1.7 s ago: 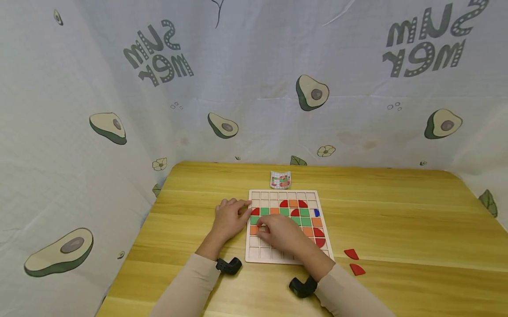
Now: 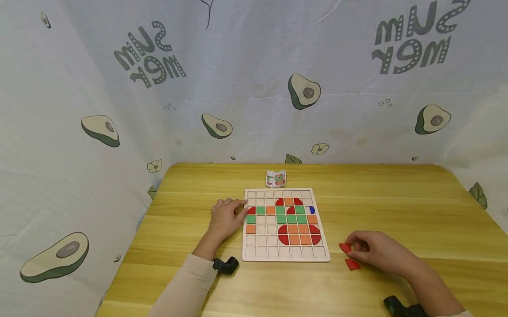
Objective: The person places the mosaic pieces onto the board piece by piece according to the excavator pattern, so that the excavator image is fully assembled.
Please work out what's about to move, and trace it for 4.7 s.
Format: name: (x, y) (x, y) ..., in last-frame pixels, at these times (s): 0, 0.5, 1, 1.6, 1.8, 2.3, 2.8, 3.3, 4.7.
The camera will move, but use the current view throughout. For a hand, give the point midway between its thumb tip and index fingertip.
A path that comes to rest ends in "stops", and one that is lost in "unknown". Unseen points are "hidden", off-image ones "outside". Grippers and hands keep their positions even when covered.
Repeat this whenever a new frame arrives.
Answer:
red quarter-circle mosaic piece: (345, 248) (307, 243) (259, 242) (251, 239) stops
right hand: (357, 254) (319, 250) (271, 247) (268, 242) (287, 241) (345, 252) (355, 263) (356, 263) unknown

